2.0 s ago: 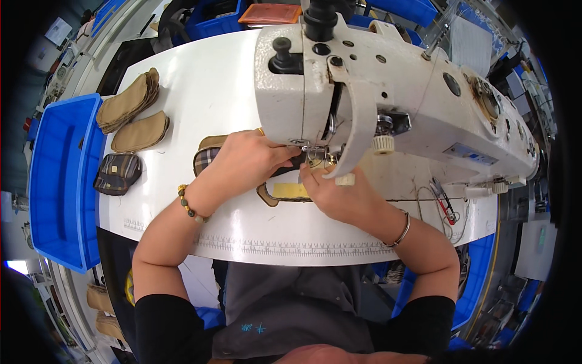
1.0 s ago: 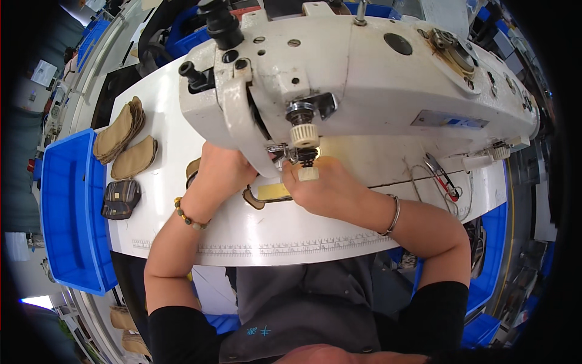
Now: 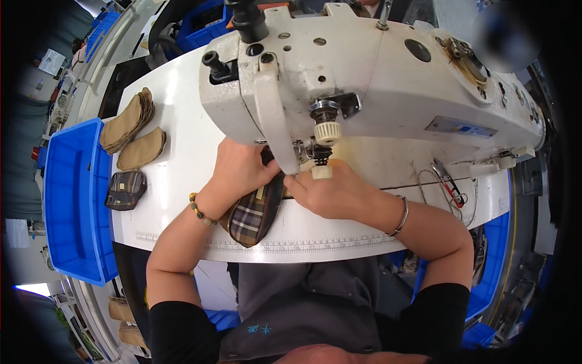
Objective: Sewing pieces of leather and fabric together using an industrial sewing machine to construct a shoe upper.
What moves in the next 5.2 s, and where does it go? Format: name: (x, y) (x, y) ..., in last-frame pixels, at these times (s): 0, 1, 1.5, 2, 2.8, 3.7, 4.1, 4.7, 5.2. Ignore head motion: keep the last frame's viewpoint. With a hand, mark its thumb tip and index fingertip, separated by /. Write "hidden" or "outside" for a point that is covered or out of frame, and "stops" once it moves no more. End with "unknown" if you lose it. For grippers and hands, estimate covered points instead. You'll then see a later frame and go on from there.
plaid fabric piece with tan lining: (256, 204) (270, 201) (266, 207) (276, 207) (281, 195) (279, 183) (286, 167) (284, 166) (280, 159)
left hand: (287, 157)/(274, 142) (284, 152)/(275, 139) (279, 152)/(275, 138) (272, 190)/(286, 171) (272, 203)/(289, 181) (270, 182)/(286, 161) (279, 206)/(290, 180) (280, 181)/(288, 161) (277, 172)/(271, 151)
right hand: (303, 191)/(298, 182) (305, 194)/(302, 185) (297, 217)/(299, 206) (305, 218)/(308, 207) (304, 232)/(310, 227) (302, 203)/(308, 199) (305, 220)/(307, 206) (301, 200)/(299, 185) (300, 163)/(305, 160)

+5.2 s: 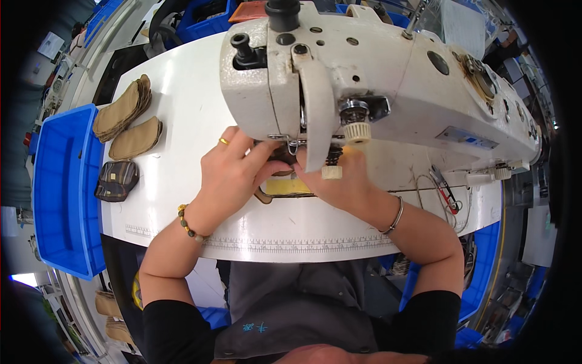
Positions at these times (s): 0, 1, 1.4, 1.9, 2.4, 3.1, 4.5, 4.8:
plaid fabric piece with tan lining: (280, 157) (269, 149) (283, 159) (283, 161) (277, 156) (277, 150) (280, 151) (275, 151)
left hand: (276, 169)/(272, 148) (281, 174)/(283, 158) (277, 168)/(283, 155) (280, 171)/(286, 161) (279, 157)/(281, 149) (283, 157)/(286, 144) stops
right hand: (300, 161)/(305, 159) (303, 173)/(301, 167) (308, 190)/(300, 176) (302, 194)/(290, 176) (304, 181)/(292, 163) (311, 177)/(299, 166) (305, 169)/(302, 158) (314, 171)/(303, 158)

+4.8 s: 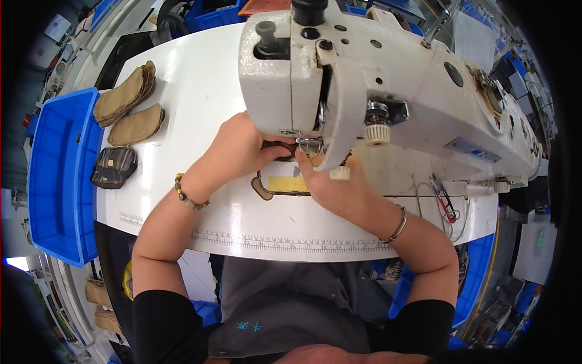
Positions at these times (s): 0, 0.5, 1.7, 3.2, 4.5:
plaid fabric piece with tan lining: (278, 147) (278, 146) (268, 141) (232, 146) (260, 166)
left hand: (285, 156)/(292, 142) (282, 155)/(288, 141) (279, 145)/(287, 132) (280, 137)/(283, 119) (259, 146)/(275, 142)
right hand: (316, 170)/(306, 157) (310, 163)/(311, 160) (308, 183)/(312, 181) (306, 186)/(296, 168) (294, 195)/(292, 190)

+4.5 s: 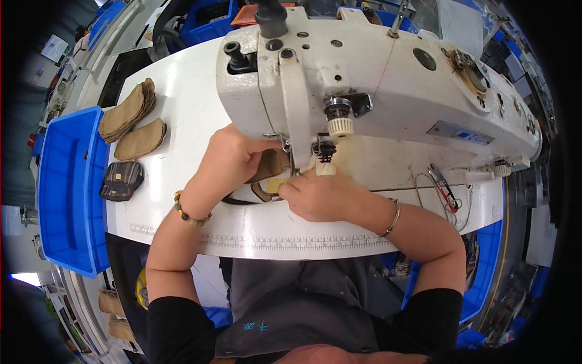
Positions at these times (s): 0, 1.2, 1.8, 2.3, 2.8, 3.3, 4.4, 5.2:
plaid fabric piece with tan lining: (259, 170) (243, 172) (238, 171) (237, 168) (239, 169) (261, 176) (251, 194) (257, 194)
left hand: (257, 151)/(271, 146) (264, 170)/(280, 159) (274, 179)/(287, 163) (273, 170)/(282, 158) (269, 170)/(277, 165) (273, 170)/(272, 166) (273, 172)/(276, 163) (258, 164)/(270, 153)
right hand: (294, 196)/(292, 192) (301, 197)/(300, 190) (300, 197)/(293, 179) (302, 187)/(296, 174) (299, 194)/(295, 184) (304, 184)/(300, 177) (299, 190)/(297, 184) (304, 184)/(291, 170)

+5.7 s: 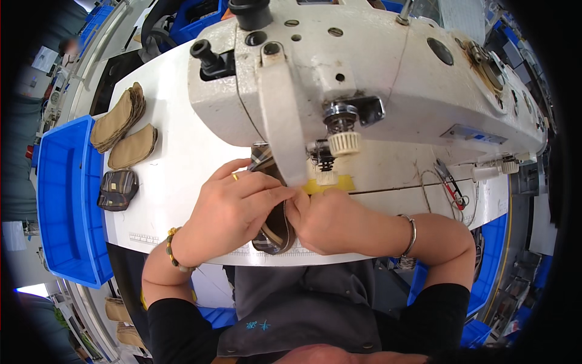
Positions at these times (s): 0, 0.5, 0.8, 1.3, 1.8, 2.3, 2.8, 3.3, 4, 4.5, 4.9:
plaid fabric piece with tan lining: (271, 205) (273, 210) (271, 210) (277, 200) (277, 191) (274, 186) (264, 166) (257, 162) (255, 156) (269, 160) (244, 149)
left hand: (272, 203)/(285, 193) (274, 197)/(286, 186) (277, 198)/(289, 185) (278, 173)/(285, 166) (276, 195)/(285, 186) (279, 174)/(281, 169) (282, 209)/(293, 184) (273, 195)/(284, 178) (285, 200)/(293, 189) (282, 168)/(281, 160) (272, 166)/(277, 161)
right hand: (304, 223)/(295, 199) (301, 240)/(300, 204) (303, 227)/(298, 206) (310, 211)/(313, 204) (308, 217)/(304, 199) (313, 210)/(316, 202) (307, 209)/(312, 204) (309, 208)/(313, 203) (307, 219)/(310, 213) (308, 188)/(307, 179) (308, 188)/(304, 182)

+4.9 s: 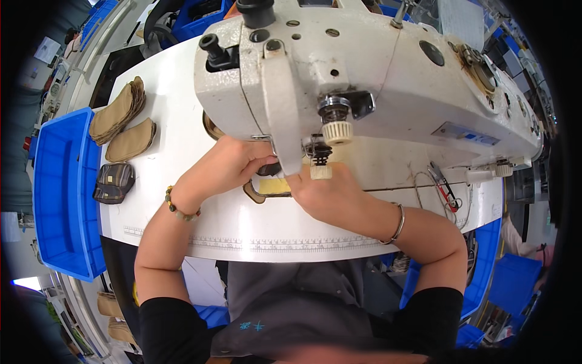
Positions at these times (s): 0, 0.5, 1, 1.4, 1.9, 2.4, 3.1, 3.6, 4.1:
plaid fabric piece with tan lining: (241, 146) (248, 148) (239, 146) (232, 143) (225, 140) (229, 137) (231, 130) (232, 129) (230, 140)
left hand: (269, 163)/(274, 159) (263, 163)/(278, 154) (257, 165)/(273, 159) (258, 165)/(276, 160) (263, 164)/(266, 160) (256, 170)/(266, 156) (261, 163)/(273, 151) (263, 163)/(273, 155) (268, 169)/(276, 158)
right hand: (303, 186)/(299, 180) (301, 186)/(297, 181) (301, 189)/(300, 186) (302, 188)/(301, 187) (302, 179)/(312, 178) (309, 176)/(315, 174) (302, 173)/(307, 166) (301, 166)/(298, 153) (303, 183)/(307, 180)

